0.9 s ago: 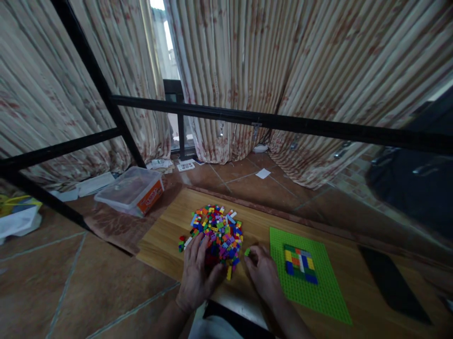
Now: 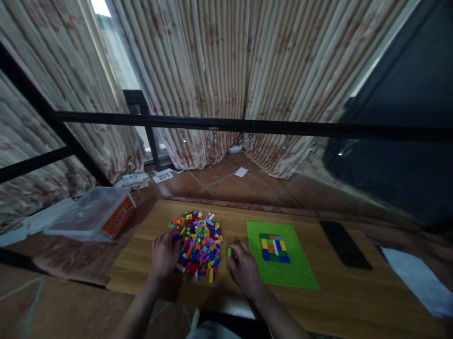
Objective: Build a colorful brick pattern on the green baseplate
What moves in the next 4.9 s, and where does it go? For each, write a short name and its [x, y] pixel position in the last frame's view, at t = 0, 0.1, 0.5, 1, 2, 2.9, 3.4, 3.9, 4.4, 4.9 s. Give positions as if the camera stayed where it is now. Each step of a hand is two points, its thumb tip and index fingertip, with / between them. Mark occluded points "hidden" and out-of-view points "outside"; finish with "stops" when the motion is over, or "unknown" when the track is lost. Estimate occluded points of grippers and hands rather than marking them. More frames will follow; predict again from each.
lime green brick: [229, 252] [229, 252] [229, 252] [242, 259] [246, 275] hidden hidden hidden hidden hidden
left hand: [177, 241]/[178, 229] [178, 240]/[179, 230] [180, 236]/[179, 228] [209, 264]/[211, 248] [227, 277]/[236, 268] [233, 299]/[238, 291] [235, 297]/[238, 293] [235, 292]/[240, 282] [231, 290]/[237, 293] [179, 220]/[176, 213]
right hand: [233, 259]/[227, 249] [233, 259]/[227, 250] [232, 259]/[227, 250] [241, 265]/[240, 260] [252, 283]/[244, 272] [210, 253]/[203, 251] [214, 247]/[207, 249] [184, 245]/[178, 242] [208, 244]/[202, 247] [234, 262]/[227, 261]

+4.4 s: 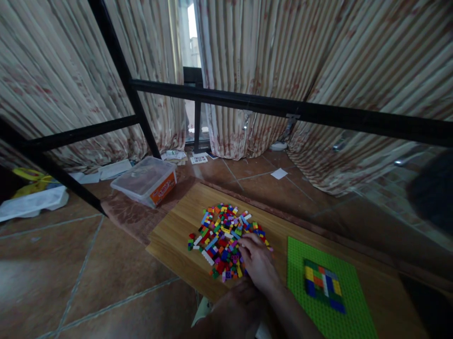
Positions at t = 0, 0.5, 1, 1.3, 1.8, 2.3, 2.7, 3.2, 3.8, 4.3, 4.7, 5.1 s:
orange brick: hidden hidden hidden hidden [261, 279] [257, 276] [255, 273] [258, 276] [257, 271] [274, 290] [319, 292] [318, 287]
left hand: [261, 308]/[267, 313] [215, 209]/[213, 201] [217, 208]/[220, 203] [237, 233]/[235, 226] [268, 280]/[265, 278] [266, 283]/[263, 279] [269, 280]/[261, 271] [269, 284]/[263, 277] [266, 278]/[260, 267] [277, 289]/[274, 278] [287, 307]/[284, 292] [282, 309]/[286, 301]
right hand: [243, 246]/[234, 245] [273, 281]/[264, 275] [281, 299]/[272, 295] [279, 286]/[270, 279] [274, 276]/[266, 272] [275, 278]/[267, 274] [279, 274]/[270, 265] [271, 278]/[263, 272] [281, 273]/[271, 259] [278, 303]/[271, 284] [320, 299]/[317, 289] [319, 292]/[318, 284]

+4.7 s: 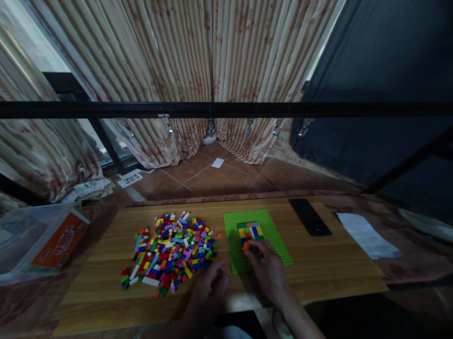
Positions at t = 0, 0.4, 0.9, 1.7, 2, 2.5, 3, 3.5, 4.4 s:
orange brick: [246, 247] [247, 243] [219, 253] [212, 254] stops
left hand: [227, 276]/[228, 265] [225, 280]/[229, 271] [227, 292]/[230, 279] [222, 287]/[226, 290] [159, 251]/[158, 243] [175, 241]/[179, 235] [184, 238]/[187, 235] [240, 244]/[244, 244] [248, 241]/[251, 245]
right hand: [247, 252]/[245, 245] [248, 246]/[247, 241] [226, 256]/[218, 248] [230, 270]/[225, 265] [235, 281]/[229, 278] [234, 277]/[227, 276] [234, 276]/[225, 277] [235, 278]/[227, 280] [237, 279]/[229, 281]

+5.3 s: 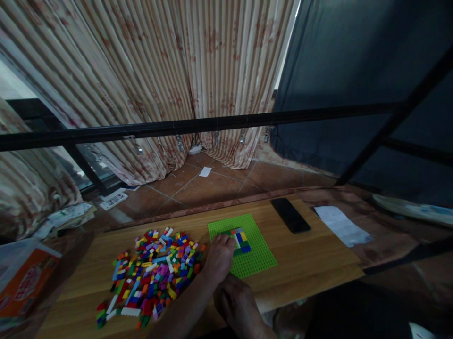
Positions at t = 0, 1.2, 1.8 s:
left hand: [232, 248]/[236, 248] [230, 254]/[235, 254] [232, 258]/[238, 251]
right hand: [222, 293]/[214, 298] [220, 301]/[212, 305] [262, 265]/[255, 260]

